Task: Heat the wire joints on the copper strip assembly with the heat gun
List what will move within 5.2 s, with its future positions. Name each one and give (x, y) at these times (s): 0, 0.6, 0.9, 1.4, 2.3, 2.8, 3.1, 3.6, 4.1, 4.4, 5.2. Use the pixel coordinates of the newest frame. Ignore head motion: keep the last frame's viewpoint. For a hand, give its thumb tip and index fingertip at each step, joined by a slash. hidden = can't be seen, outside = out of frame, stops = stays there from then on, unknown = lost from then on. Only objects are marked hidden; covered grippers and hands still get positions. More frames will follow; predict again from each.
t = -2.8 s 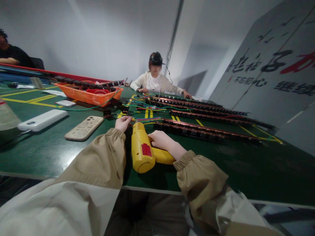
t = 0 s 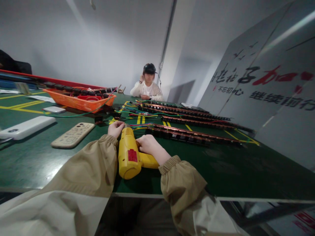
yellow heat gun: (131, 155) (131, 154) (132, 154) (148, 153) (153, 153) (139, 155) (130, 155) (130, 155) (133, 155) (143, 154) (153, 154)
right hand: (139, 147)/(138, 146) (140, 147)/(137, 146) (140, 147)/(139, 146) (156, 147)/(153, 147) (160, 146)/(158, 146) (147, 147)/(146, 147) (139, 147)/(138, 146) (139, 147)/(138, 146) (142, 147)/(141, 146) (152, 147)/(150, 146) (160, 147)/(159, 147)

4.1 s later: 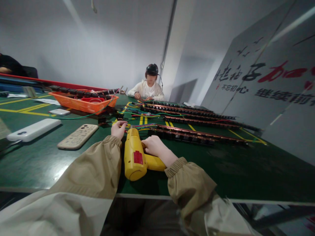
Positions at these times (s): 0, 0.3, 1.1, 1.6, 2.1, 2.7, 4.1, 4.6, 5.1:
yellow heat gun: (136, 156) (146, 155) (156, 154) (143, 156) (134, 156) (134, 156) (155, 154) (164, 159) (165, 159)
left hand: (127, 123)/(128, 123) (127, 123)/(128, 123) (127, 124)/(128, 123) (126, 124)/(127, 124) (126, 124)/(127, 124) (126, 124)/(127, 124) (127, 124)/(128, 125) (133, 132)/(127, 136) (135, 137)/(135, 129)
right hand: (145, 148)/(144, 147) (154, 147)/(153, 147) (163, 148)/(162, 148) (150, 148)/(149, 148) (142, 147)/(141, 146) (142, 148)/(141, 147) (162, 147)/(160, 147) (170, 151)/(167, 152) (171, 151)/(169, 153)

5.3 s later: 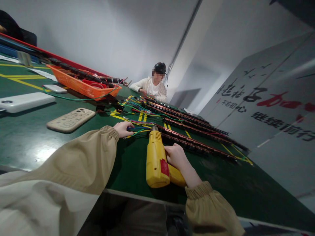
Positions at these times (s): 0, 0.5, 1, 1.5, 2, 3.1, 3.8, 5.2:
yellow heat gun: (158, 161) (160, 158) (158, 161) (149, 160) (130, 155) (138, 156) (152, 158) (127, 151)
left hand: (133, 133)/(134, 128) (131, 125)/(133, 123) (131, 119)/(129, 124) (130, 115)/(127, 122) (129, 116)/(125, 122) (129, 116)/(127, 120) (129, 117)/(128, 120) (127, 119)/(128, 121)
right hand: (166, 153)/(164, 155) (169, 151)/(166, 153) (164, 154)/(161, 155) (156, 152)/(154, 152) (140, 147)/(139, 146) (148, 149)/(147, 148) (160, 152)/(158, 150) (138, 145)/(138, 143)

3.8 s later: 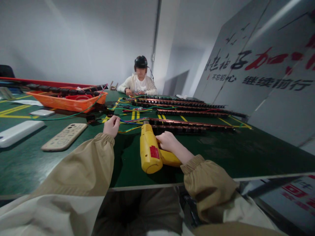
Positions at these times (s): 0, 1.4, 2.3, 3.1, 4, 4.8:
yellow heat gun: (152, 150) (125, 151) (139, 149) (147, 148) (142, 149) (123, 150)
right hand: (158, 142)/(156, 142) (135, 142)/(135, 141) (147, 141)/(146, 140) (155, 141)/(154, 141) (150, 141)/(148, 142) (133, 142)/(133, 141)

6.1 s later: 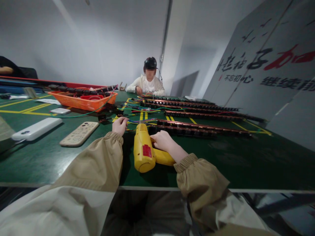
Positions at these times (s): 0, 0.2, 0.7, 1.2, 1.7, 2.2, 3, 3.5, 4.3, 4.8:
yellow heat gun: (145, 149) (151, 149) (155, 149) (155, 150) (153, 150) (151, 149) (133, 150) (133, 150) (139, 150) (154, 149)
right hand: (154, 142)/(152, 142) (159, 142)/(157, 142) (163, 143)/(161, 143) (163, 142)/(160, 142) (162, 143)/(160, 143) (159, 142)/(157, 142) (142, 142)/(142, 141) (143, 142)/(142, 140) (148, 143)/(146, 142) (162, 142)/(160, 142)

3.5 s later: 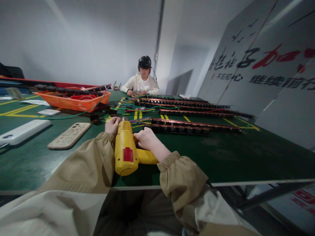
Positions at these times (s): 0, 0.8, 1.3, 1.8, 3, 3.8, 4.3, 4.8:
yellow heat gun: (127, 150) (133, 150) (148, 148) (149, 148) (148, 148) (129, 149) stops
right hand: (137, 141)/(136, 140) (142, 142)/(141, 141) (156, 141)/(154, 140) (157, 140)/(155, 140) (156, 141)/(154, 141) (137, 141)/(137, 140) stops

